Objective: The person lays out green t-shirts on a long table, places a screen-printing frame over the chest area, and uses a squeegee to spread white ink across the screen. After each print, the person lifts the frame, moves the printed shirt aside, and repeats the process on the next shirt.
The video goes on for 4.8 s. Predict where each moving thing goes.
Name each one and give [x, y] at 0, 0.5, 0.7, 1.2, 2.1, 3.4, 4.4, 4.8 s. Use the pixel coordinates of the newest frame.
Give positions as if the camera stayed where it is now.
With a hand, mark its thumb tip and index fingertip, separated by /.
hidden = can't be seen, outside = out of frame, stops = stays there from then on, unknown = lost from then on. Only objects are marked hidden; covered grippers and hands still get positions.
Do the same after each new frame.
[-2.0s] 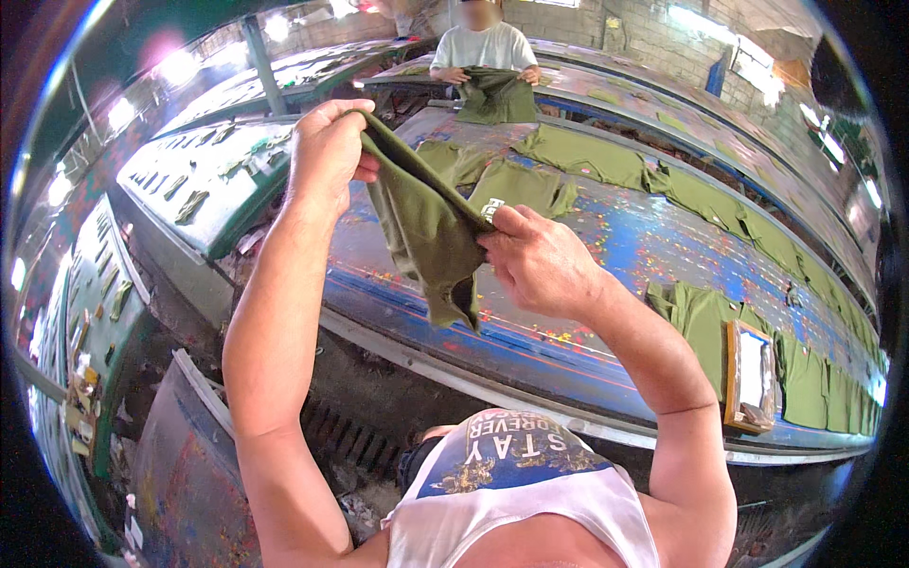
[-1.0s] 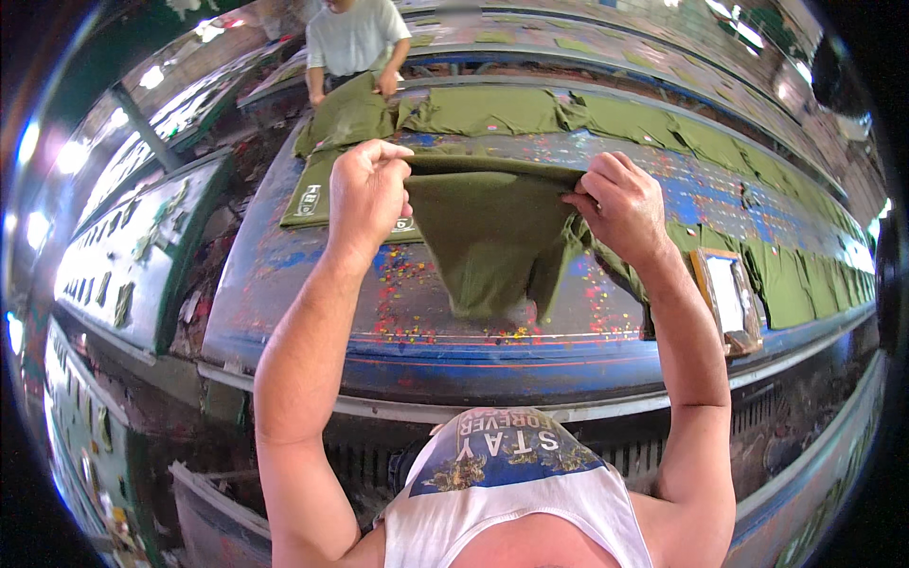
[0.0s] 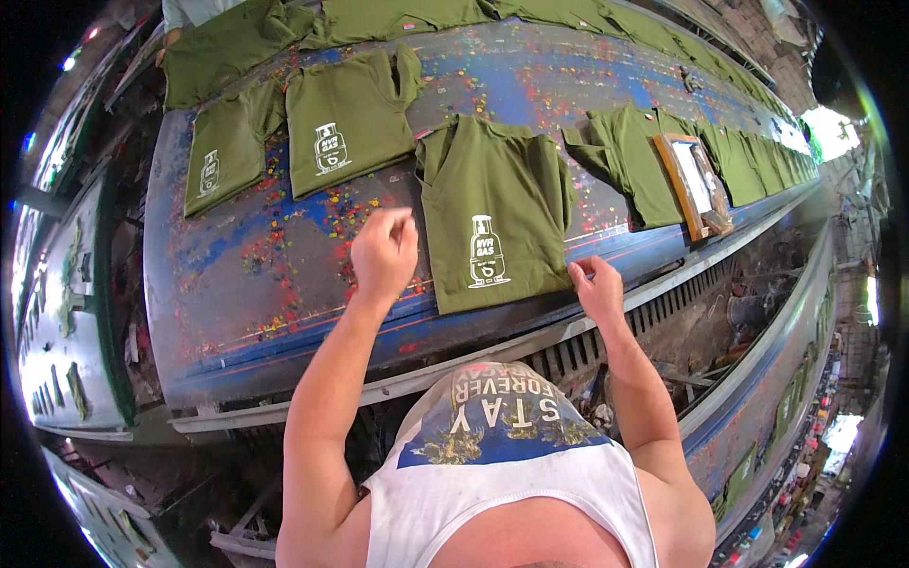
green t-shirt: [493, 213] [498, 211] [488, 212] [491, 207] [510, 108] [432, 91] stops
left hand: [414, 224]/[410, 215] [446, 169]/[436, 153] [420, 172]/[405, 158] [428, 287]/[419, 303] [370, 48]/[378, 56] [485, 178]/[477, 195] [656, 219]/[655, 213] [669, 206]/[670, 188]
right hand: [569, 266]/[578, 269] [557, 274]/[565, 260] [554, 265]/[565, 250] [523, 267]/[536, 260] [560, 38]/[552, 47] [546, 274]/[541, 264] [719, 253]/[725, 253] [716, 244]/[716, 225]

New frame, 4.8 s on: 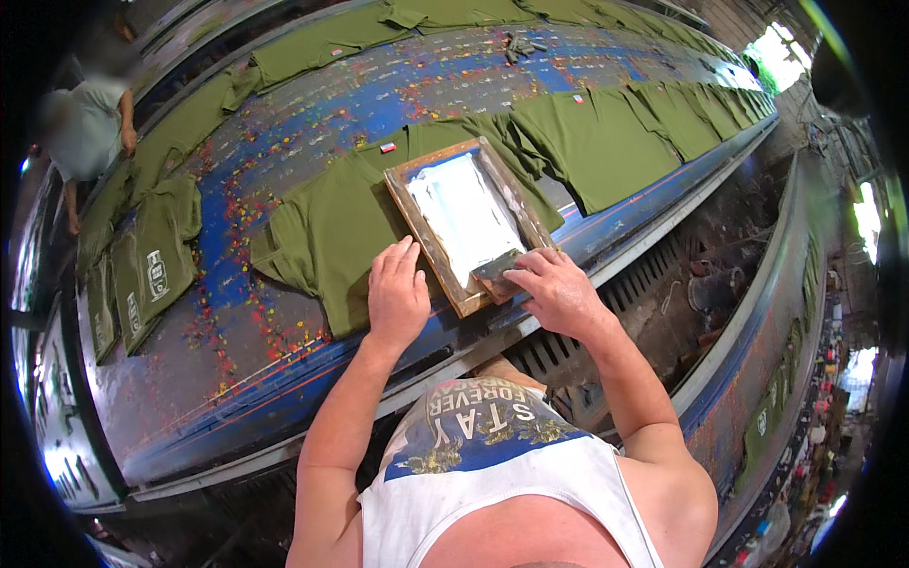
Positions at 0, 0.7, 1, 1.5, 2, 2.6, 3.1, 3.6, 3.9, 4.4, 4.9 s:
wooden screen-printing frame: [469, 223] [471, 223] [472, 225] [471, 221] [470, 222] [470, 225] [469, 222] [467, 223] [467, 220] [555, 171] [654, 159]
small wooden squeegee: [501, 274] [463, 199] [463, 210] [483, 233] [464, 221] [448, 191] [479, 270] [709, 164] stops
left hand: [419, 274]/[416, 247] [410, 265]/[411, 250] [412, 263]/[413, 251] [426, 264]/[412, 243] [429, 270]/[414, 249] [426, 269]/[410, 246] [430, 267]/[411, 245] [434, 272]/[424, 247] [441, 278]/[437, 259] [519, 227]/[512, 208] [642, 181]/[638, 162]
right hand: [528, 302]/[514, 277] [475, 196]/[457, 194] [480, 211]/[457, 207] [499, 223]/[482, 221] [490, 211]/[465, 207] [474, 179]/[454, 176] [515, 257]/[488, 254] [534, 275]/[523, 248] [536, 239]/[529, 216] [606, 198]/[591, 179] [690, 177]/[679, 168]

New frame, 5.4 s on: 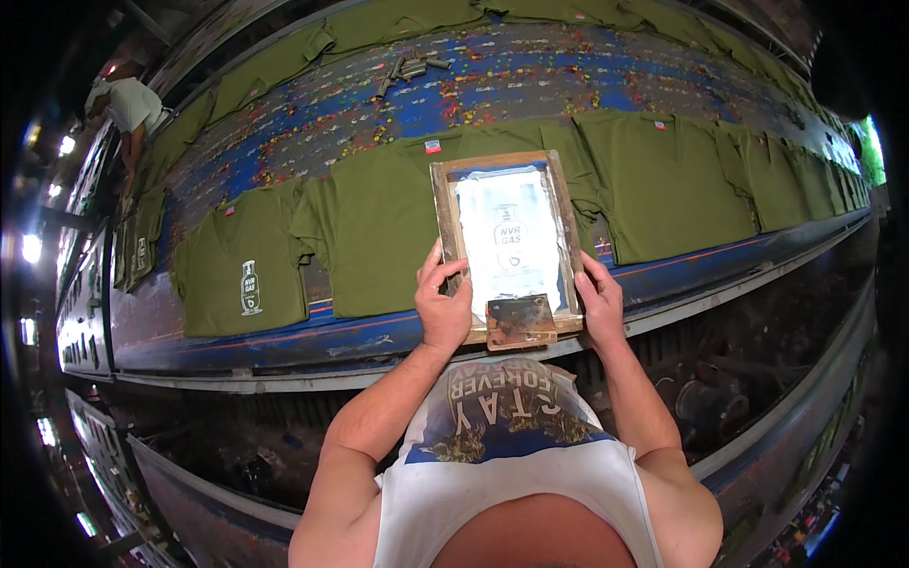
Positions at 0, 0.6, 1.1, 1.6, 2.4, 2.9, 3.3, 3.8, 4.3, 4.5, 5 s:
small wooden squeegee: [520, 321] [520, 321] [520, 321] [520, 321] [500, 309] [497, 316] [493, 267] [496, 194] [505, 289] [507, 308] [502, 311]
left hand: [468, 279]/[466, 266] [458, 274]/[457, 266] [457, 275]/[456, 270] [455, 276]/[454, 274] [463, 270]/[452, 248] [462, 262]/[448, 230] [461, 265]/[444, 234] [454, 267]/[429, 241] [451, 265]/[426, 240] [451, 265]/[427, 239] [407, 291]/[405, 267]
right hand: [577, 274]/[576, 253] [560, 275]/[564, 248] [560, 277]/[563, 248] [559, 276]/[563, 248] [528, 319]/[514, 301] [539, 322]/[520, 304] [527, 281]/[509, 262] [520, 195]/[497, 179] [516, 293]/[502, 283] [516, 325]/[506, 308] [438, 330]/[428, 327]

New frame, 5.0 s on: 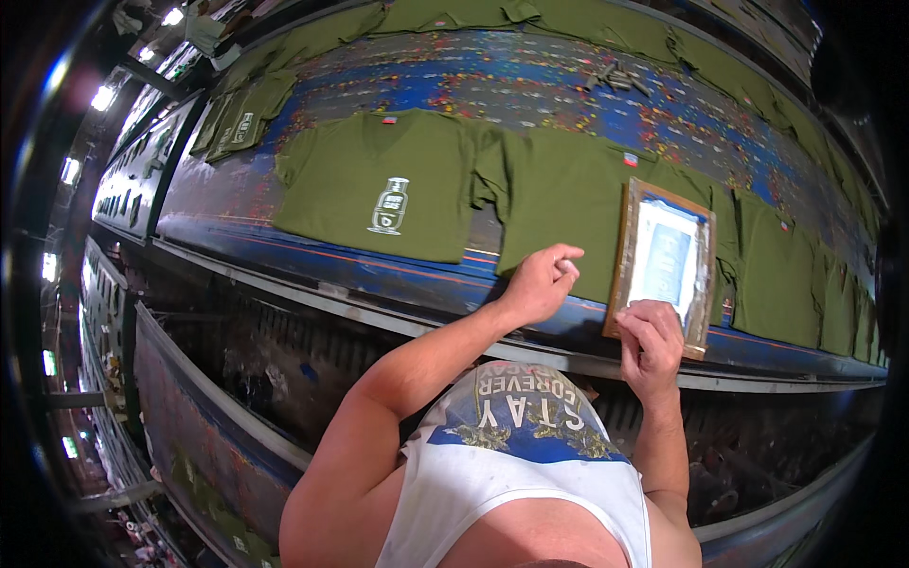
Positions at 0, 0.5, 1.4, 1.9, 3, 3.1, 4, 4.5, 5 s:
green t-shirt: [384, 182] [371, 181] [390, 162] [390, 153] [270, 96] [272, 88] [296, 107] stops
left hand: [571, 277]/[574, 254] [351, 256]/[350, 242] [338, 138]/[347, 103] [339, 97]/[342, 69] [216, 74]/[224, 60] [216, 71]/[223, 55] [274, 158]/[267, 146] [265, 175]/[263, 163] [285, 210]/[270, 197]
right hand: [617, 324]/[621, 317] [460, 282]/[457, 266] [435, 247]/[433, 233] [375, 239]/[407, 224] [280, 56]/[275, 39] [280, 52]/[279, 38] [322, 175]/[315, 161] [334, 233]/[324, 220] [363, 277]/[349, 265]

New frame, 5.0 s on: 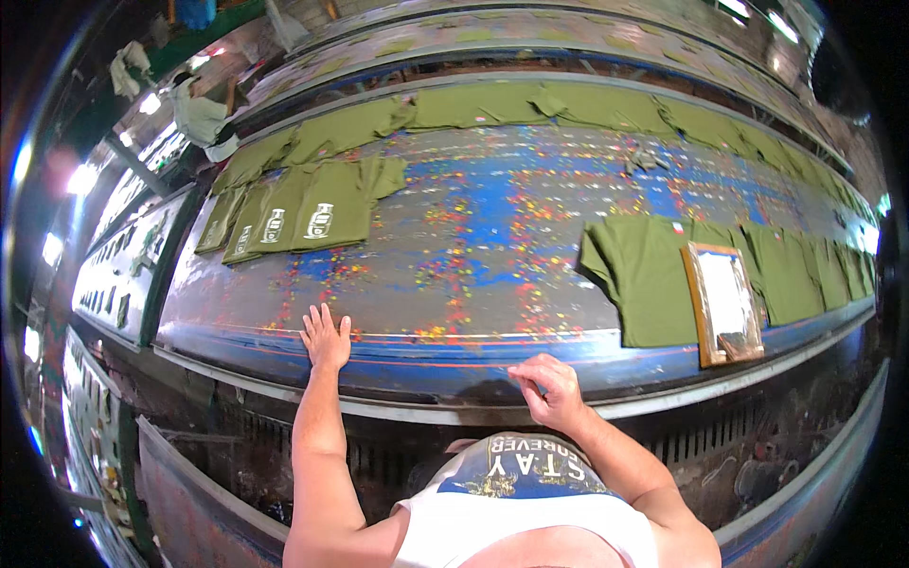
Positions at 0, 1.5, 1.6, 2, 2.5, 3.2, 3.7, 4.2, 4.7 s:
small wooden squeegee: [734, 344] [734, 344] [734, 344] [737, 343] [732, 331] [727, 317] [714, 272] [735, 345] [717, 281]
left hand: [344, 320]/[320, 305] [652, 295]/[644, 277] [665, 296]/[657, 281] [664, 298]/[652, 286] [678, 298]/[661, 280] [680, 301]/[665, 277] [674, 303]/[654, 282] stops
right hand: [519, 379]/[511, 371] [735, 370]/[741, 367] [744, 363]/[750, 359] [733, 367]/[733, 351] [738, 338]/[731, 328] [730, 330]/[725, 315] [720, 278]/[711, 265] [735, 359]/[727, 347] [725, 284]/[713, 274]

